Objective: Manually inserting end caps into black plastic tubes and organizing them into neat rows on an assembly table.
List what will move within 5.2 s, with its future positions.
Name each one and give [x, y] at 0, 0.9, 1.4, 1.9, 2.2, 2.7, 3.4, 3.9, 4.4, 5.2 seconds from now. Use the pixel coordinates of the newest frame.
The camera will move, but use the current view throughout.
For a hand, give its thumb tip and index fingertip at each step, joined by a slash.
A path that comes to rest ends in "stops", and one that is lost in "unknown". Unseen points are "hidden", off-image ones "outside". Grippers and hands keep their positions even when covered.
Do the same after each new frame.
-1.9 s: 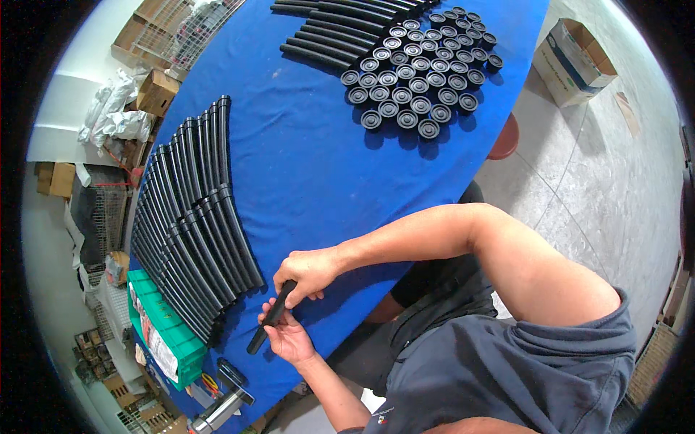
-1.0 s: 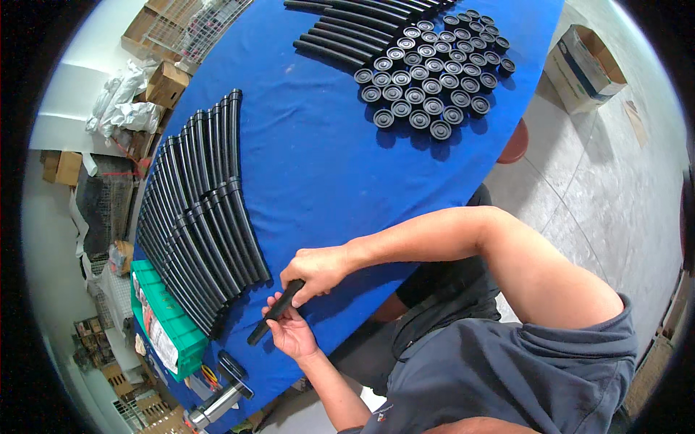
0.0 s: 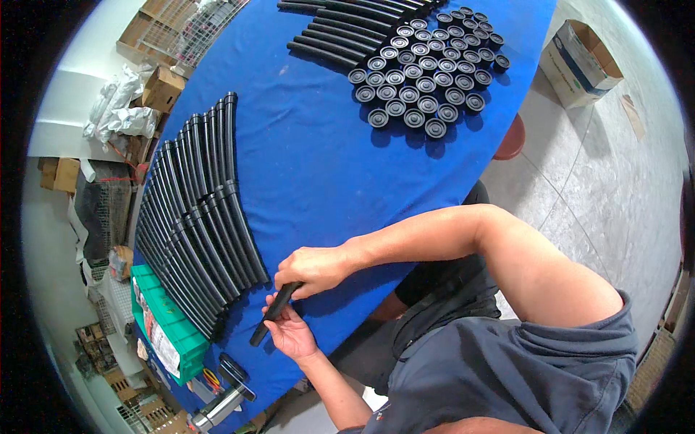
black plastic tube with end cap: [275, 310] [274, 311] [274, 312] [275, 310] [274, 310] [275, 311] [281, 303] [304, 286] [220, 148] [236, 128]
right hand: [295, 302]/[291, 290] [293, 300]/[291, 289] [294, 300]/[292, 289] [292, 300]/[283, 288] [293, 300]/[285, 287] [294, 303]/[289, 289] [294, 278]/[291, 273] [301, 268]/[301, 262] [299, 263]/[309, 258] [295, 268]/[307, 262]

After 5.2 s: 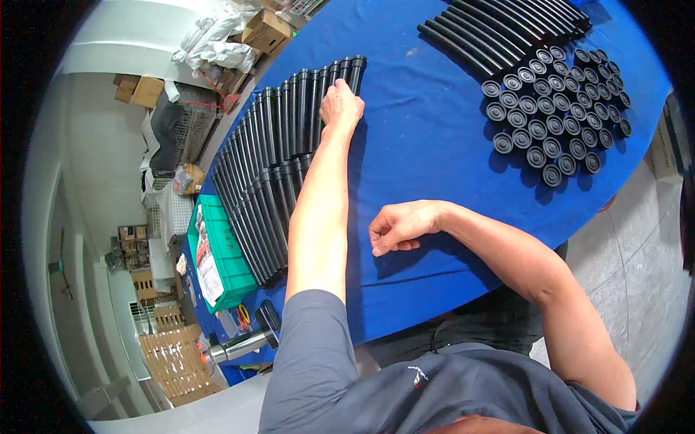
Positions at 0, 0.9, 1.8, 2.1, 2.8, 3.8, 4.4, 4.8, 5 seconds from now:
left hand: [357, 97]/[343, 89] [413, 94]/[405, 78] [418, 93]/[409, 78] unknown
right hand: [377, 255]/[390, 252] [383, 269]/[394, 263] [428, 202]/[431, 193] [427, 48]/[426, 42] [446, 7]/[446, 6] outside [445, 14]/outside [450, 1]/outside [466, 29]/[458, 5]

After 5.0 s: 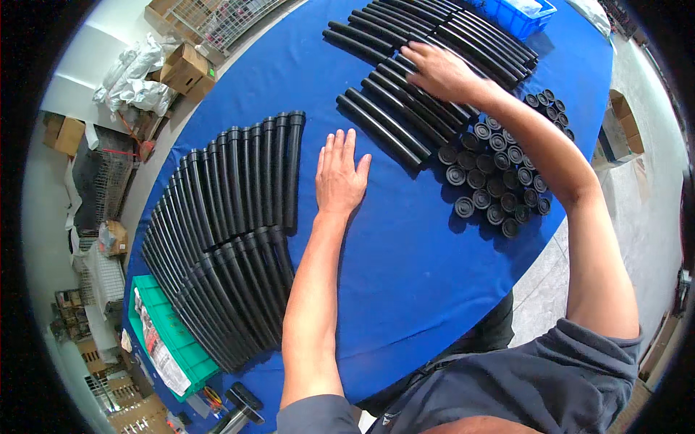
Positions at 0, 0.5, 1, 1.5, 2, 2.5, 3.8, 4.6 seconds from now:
bunch of five black plastic tubes: [399, 115] [398, 113] [380, 126] [359, 151] [362, 150] stops
pair of black plastic tubes: [357, 43] [357, 43] [357, 43] [357, 43] [357, 43] [357, 43] [355, 62] [399, 124]
left hand: [369, 155]/[351, 128] [368, 151]/[350, 125] [366, 147]/[348, 122] [353, 147]/[324, 127] [355, 149]/[330, 131] [355, 149]/[327, 130] [356, 151]/[333, 133] [358, 150]/[335, 131]
right hand: [413, 73]/[406, 46] [431, 118]/[422, 100] [405, 112]/[391, 93] [389, 161]/[384, 143] [437, 152]/[440, 144] [393, 161]/[390, 135] [359, 69]/[358, 66] [412, 143]/[414, 139]

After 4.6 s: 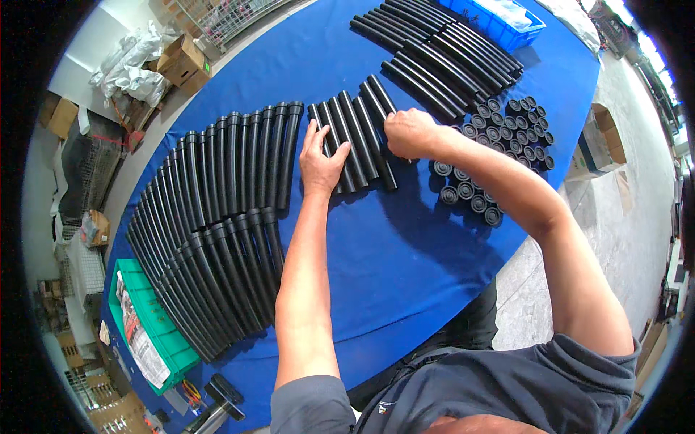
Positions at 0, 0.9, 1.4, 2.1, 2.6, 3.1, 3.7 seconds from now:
bunch of five black plastic tubes: [352, 143] [348, 144] [354, 165] [356, 243] [359, 283] [348, 274] [350, 217]
pair of black plastic tubes: [390, 117] [390, 137] [399, 156] [400, 227] [402, 274] [392, 259] [396, 206]
left hand: [347, 144]/[326, 126] [339, 144]/[323, 125] [341, 168]/[327, 146] [349, 251]/[330, 228] [375, 311]/[352, 281] [380, 303]/[372, 276] [379, 248]/[370, 217]
right hand: [399, 140]/[400, 137] [374, 128]/[388, 102] [379, 146]/[393, 112] [385, 215]/[392, 175] [400, 290]/[399, 244] [389, 301]/[377, 271] [389, 250]/[380, 214]

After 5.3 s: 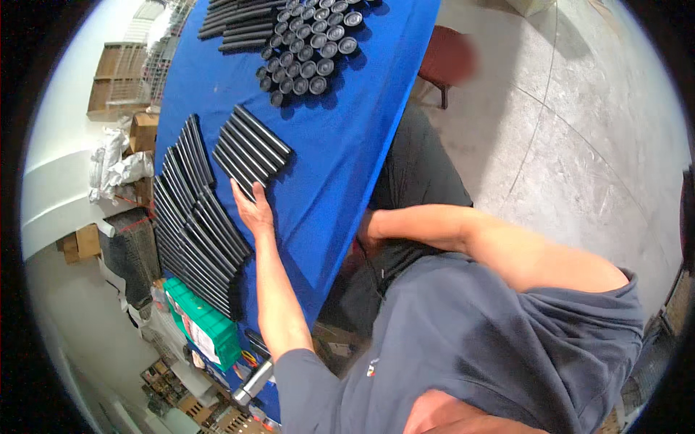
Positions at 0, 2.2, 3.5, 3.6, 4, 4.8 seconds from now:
left hand: [257, 181]/[231, 179] [283, 180]/[246, 180] [282, 189]/[247, 188] [284, 191]/[249, 189] [291, 195]/[252, 191] [295, 183]/[252, 183]

